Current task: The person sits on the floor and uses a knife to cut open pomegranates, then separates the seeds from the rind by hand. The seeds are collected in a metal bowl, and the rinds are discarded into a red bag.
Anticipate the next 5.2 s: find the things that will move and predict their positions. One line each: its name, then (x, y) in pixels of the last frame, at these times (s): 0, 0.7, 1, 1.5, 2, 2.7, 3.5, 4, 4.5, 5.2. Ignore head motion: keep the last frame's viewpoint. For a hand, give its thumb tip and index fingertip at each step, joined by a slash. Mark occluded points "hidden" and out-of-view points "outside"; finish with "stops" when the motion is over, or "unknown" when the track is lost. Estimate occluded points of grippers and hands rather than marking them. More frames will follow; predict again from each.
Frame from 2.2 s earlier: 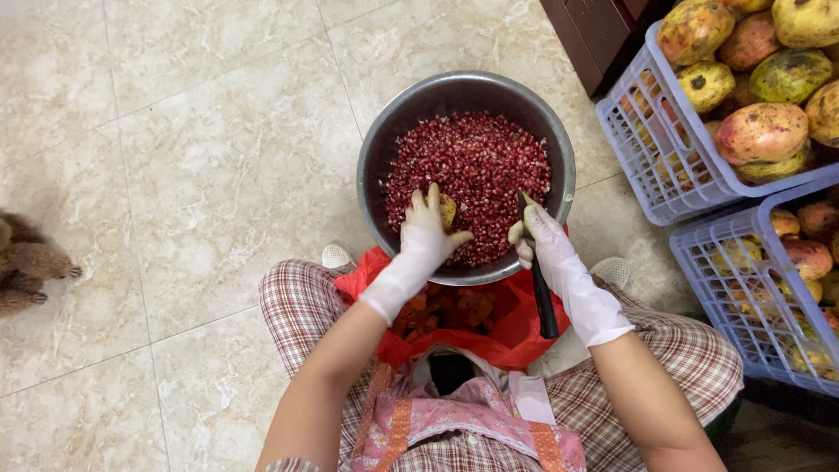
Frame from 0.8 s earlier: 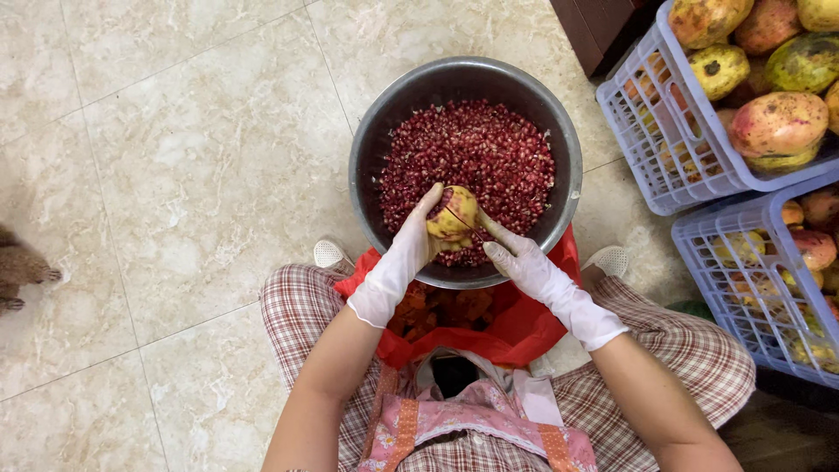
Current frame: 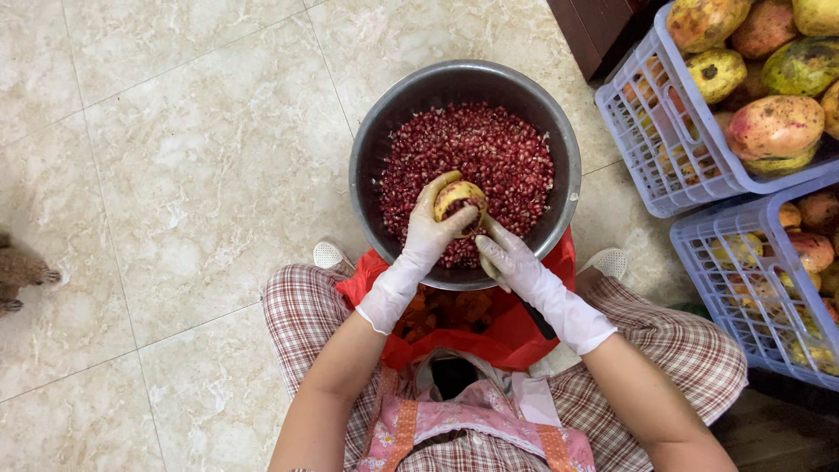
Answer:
black-handled knife: (519, 296) (518, 294) (509, 289) (512, 292) (515, 295) (520, 290) (526, 285) (517, 280) (510, 275) (511, 256)
left hand: (466, 209)/(455, 178) (439, 185)/(439, 177) (440, 188)/(444, 173) (435, 188)/(459, 202) (439, 190)/(438, 182) (440, 189)/(450, 189) (447, 191)/(443, 185) (441, 191)/(448, 183) (460, 190)/(459, 195) (428, 169)/(453, 178)
right hand: (478, 241)/(473, 214) (482, 251)/(472, 222) (479, 239)/(467, 217) (475, 251)/(481, 203) (481, 242)/(476, 216) (476, 241)/(483, 198) (490, 237)/(479, 211) (475, 242)/(481, 201) (477, 202)/(484, 196) (478, 194)/(474, 188)

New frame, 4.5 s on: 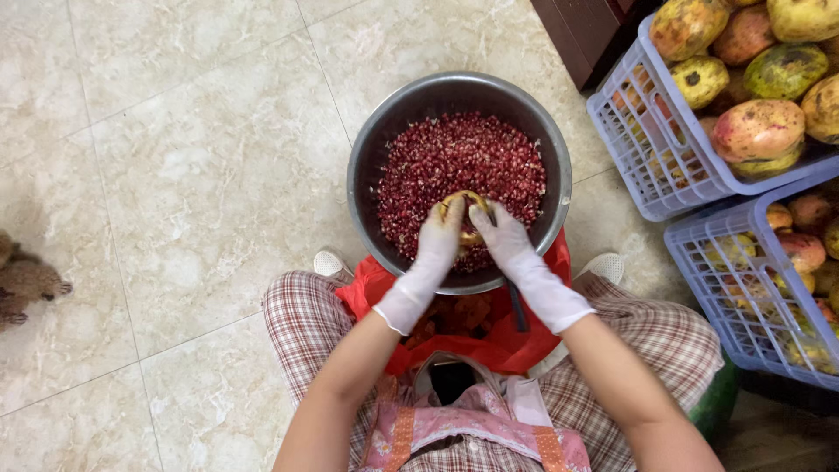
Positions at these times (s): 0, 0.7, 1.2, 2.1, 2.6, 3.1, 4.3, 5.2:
yellow pomegranate: (465, 216) (455, 207) (444, 168) (447, 189) (447, 185) (451, 183) (452, 189) (447, 190)
black-handled knife: (509, 282) (509, 263) (533, 198) (465, 218) (475, 217) (474, 226) (475, 210) (478, 216)
left hand: (458, 199)/(456, 204) (425, 178)/(450, 187) (433, 187)/(434, 143) (430, 184)/(442, 180) (438, 184)/(457, 173) (446, 186)/(459, 175) (437, 194)/(454, 179) (442, 189)/(453, 178)
right hand: (474, 210)/(481, 204) (474, 202)/(471, 196) (585, 152)/(536, 157) (477, 236)/(480, 213) (475, 250)/(473, 244) (480, 255)/(476, 248) (485, 242)/(480, 243) (480, 252)/(475, 243)

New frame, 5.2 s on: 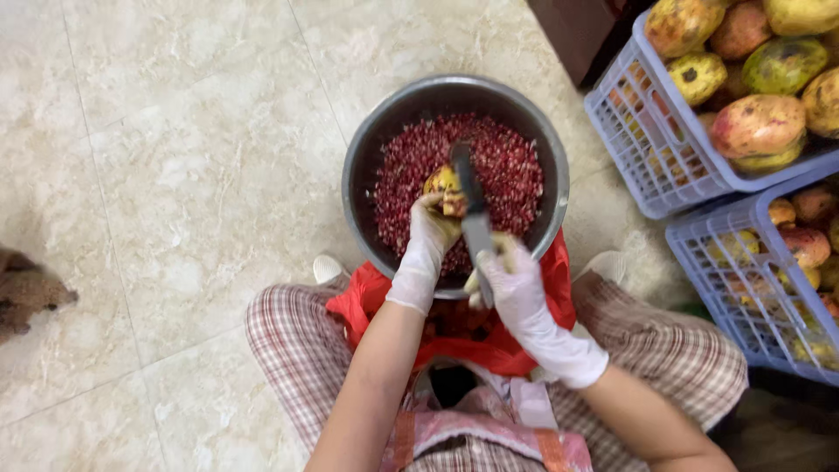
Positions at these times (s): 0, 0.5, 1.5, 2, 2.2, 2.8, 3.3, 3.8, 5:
black-handled knife: (476, 216) (473, 228) (470, 222) (498, 207) (461, 235) (467, 226) (471, 213) (507, 187) (470, 225)
left hand: (440, 189)/(451, 178) (447, 204)/(454, 194) (436, 191)/(450, 185) (440, 182)/(457, 176) (436, 176)/(456, 170) (435, 182)/(458, 173) (449, 184)/(463, 176) (453, 175)/(458, 174) (436, 184)/(448, 178)
right hand: (479, 253)/(474, 244) (481, 253)/(477, 253) (478, 249)/(473, 255) (493, 250)/(484, 248) (473, 264)/(468, 268) (480, 256)/(478, 254) (487, 246)/(483, 241) (497, 233)/(494, 225) (479, 249)/(471, 251)

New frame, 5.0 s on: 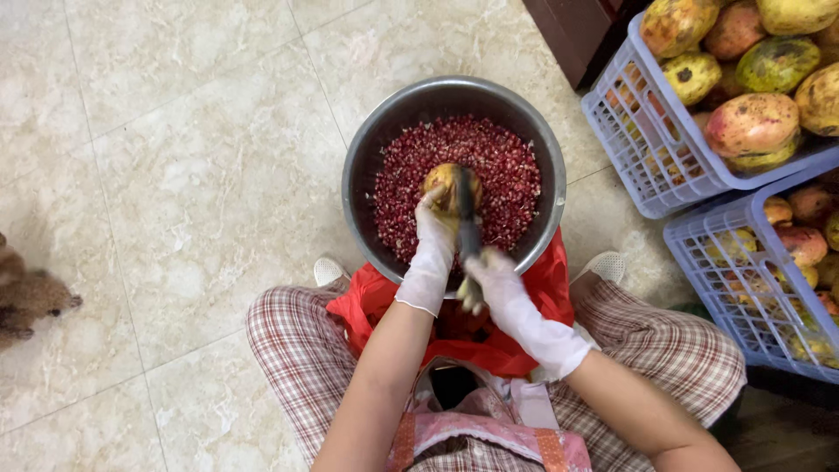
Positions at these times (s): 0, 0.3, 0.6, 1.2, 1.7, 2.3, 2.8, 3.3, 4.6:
yellow pomegranate: (450, 189) (452, 186) (451, 185) (438, 187) (441, 190) (446, 186) (446, 186) (438, 190) (431, 200)
black-handled knife: (469, 227) (462, 228) (471, 218) (472, 217) (488, 210) (481, 208) (488, 192) (474, 198) (496, 190)
left hand: (436, 187)/(448, 181) (440, 183)/(455, 173) (448, 192)/(455, 180) (439, 181)/(443, 175) (426, 185)/(439, 176) (438, 182)/(454, 175) (432, 187)/(443, 185) (432, 181)/(442, 177) (428, 219)/(400, 156)

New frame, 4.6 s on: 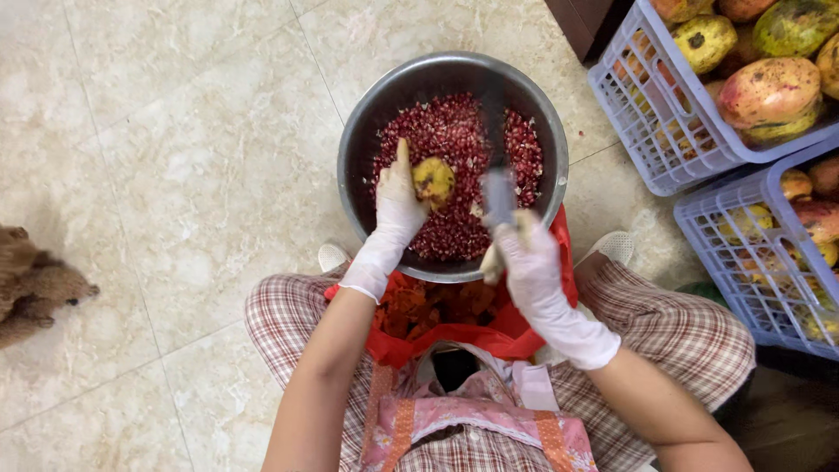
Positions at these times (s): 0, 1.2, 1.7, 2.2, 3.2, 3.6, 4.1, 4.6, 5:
yellow pomegranate: (433, 182) (440, 210) (454, 206) (452, 206) (451, 213) (453, 214) (450, 215) (446, 207) (434, 192)
black-handled knife: (497, 170) (531, 201) stops
left hand: (430, 202)/(400, 138) (418, 206)/(435, 194) (443, 216)/(447, 191) (441, 217)/(439, 195) (440, 211)/(440, 197) (444, 217)/(438, 205) (440, 218)/(432, 200) (433, 202)/(437, 194) (433, 205)/(433, 193)
right hand: (494, 230)/(481, 231) (559, 219)/(584, 205) (474, 230)/(475, 219) (460, 226)/(473, 217) (465, 215)/(479, 192) (462, 213)/(471, 195) (462, 210)/(467, 197) (492, 204)/(480, 198) (448, 235)/(450, 216)

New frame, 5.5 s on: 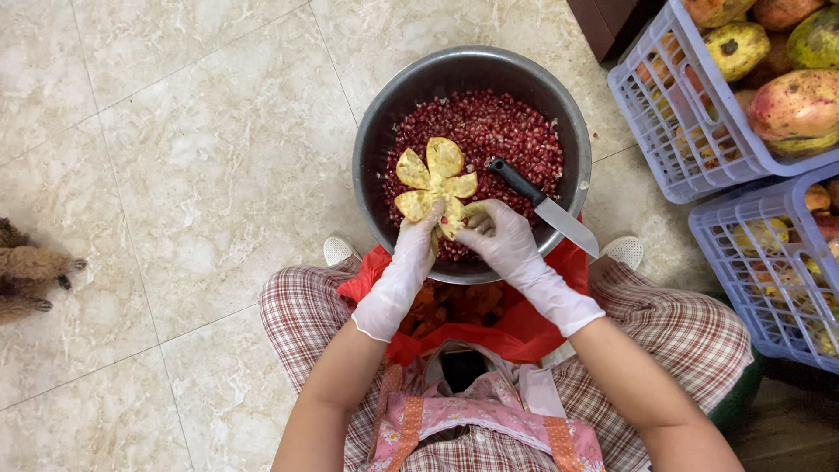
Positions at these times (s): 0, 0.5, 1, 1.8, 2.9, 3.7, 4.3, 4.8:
yellow pomegranate: (437, 187) (447, 191) (414, 176) (435, 298) hidden hidden hidden hidden
small pale piece of pomegranate pith: hidden hidden hidden (496, 206) (470, 207) (472, 206) (487, 223) (490, 221)
left hand: (436, 202)/(439, 192) (453, 227)/(452, 198) (431, 205)/(435, 191) (423, 316)/(414, 287) (472, 208)/(469, 203) (471, 210)/(469, 201) (475, 211)/(484, 204) (476, 211)/(487, 211)
right hand: (459, 235)/(467, 214) (472, 223)/(480, 210) (476, 243)/(471, 229) (512, 189)/(512, 190) (475, 223)/(471, 206) (478, 207)/(477, 206) (494, 206)/(489, 219) (498, 213)/(494, 225)

